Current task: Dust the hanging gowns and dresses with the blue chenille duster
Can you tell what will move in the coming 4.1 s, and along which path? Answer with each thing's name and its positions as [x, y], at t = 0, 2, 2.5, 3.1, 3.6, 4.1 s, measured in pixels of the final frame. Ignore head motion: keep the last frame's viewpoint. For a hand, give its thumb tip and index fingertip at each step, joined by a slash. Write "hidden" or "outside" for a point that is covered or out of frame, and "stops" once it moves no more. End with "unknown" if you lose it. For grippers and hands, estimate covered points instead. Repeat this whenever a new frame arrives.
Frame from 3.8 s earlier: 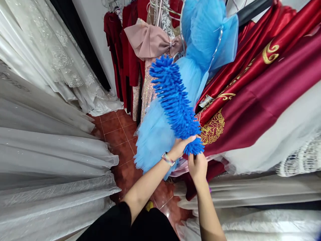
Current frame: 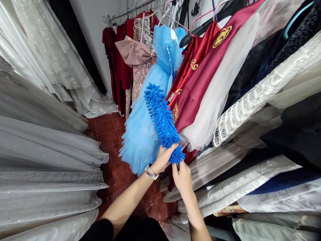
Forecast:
blue chenille duster with purple handle: [166, 130] [168, 144] [163, 177] [231, 111] [185, 168] [195, 200]
left hand: [178, 142]/[176, 141] [175, 154]/[174, 155] [174, 193]/[172, 190] [241, 147]/[235, 136] [197, 182]/[193, 180] [227, 240]/[206, 209]
right hand: [175, 162]/[173, 159] [168, 171]/[167, 168] [170, 217]/[167, 212] [224, 167]/[222, 160] [193, 200]/[189, 197] outside/[202, 236]

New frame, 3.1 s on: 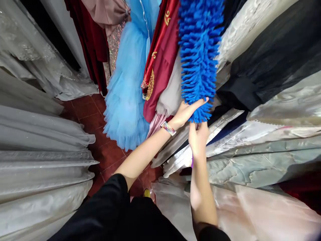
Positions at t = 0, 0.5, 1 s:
blue chenille duster with purple handle: [200, 70] [165, 134] [171, 153]
left hand: [204, 102]/[202, 95] [175, 142]/[172, 142] [189, 171]/[178, 158]
right hand: [192, 122]/[192, 119] [171, 156]/[168, 155] [179, 180]/[175, 176]

